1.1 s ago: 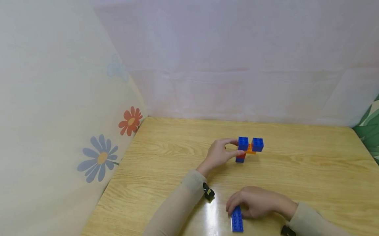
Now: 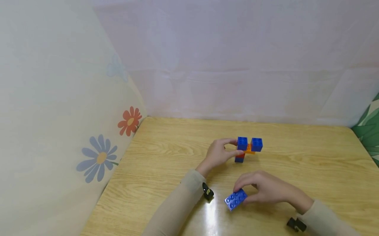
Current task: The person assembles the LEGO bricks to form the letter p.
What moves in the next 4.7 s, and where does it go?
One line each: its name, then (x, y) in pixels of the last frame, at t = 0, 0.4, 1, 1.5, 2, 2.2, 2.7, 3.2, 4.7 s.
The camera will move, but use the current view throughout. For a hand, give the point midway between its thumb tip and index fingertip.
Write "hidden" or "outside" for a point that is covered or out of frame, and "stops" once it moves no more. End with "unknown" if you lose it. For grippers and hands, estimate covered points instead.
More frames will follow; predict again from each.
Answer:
long blue LEGO brick: (236, 199) (238, 189) (242, 160) (247, 143) (248, 139) (248, 139) (249, 138) (249, 139) (249, 133)
right hand: (225, 196) (227, 185) (233, 161) (236, 144) (238, 140) (238, 139) (237, 139) (237, 139) (245, 137)

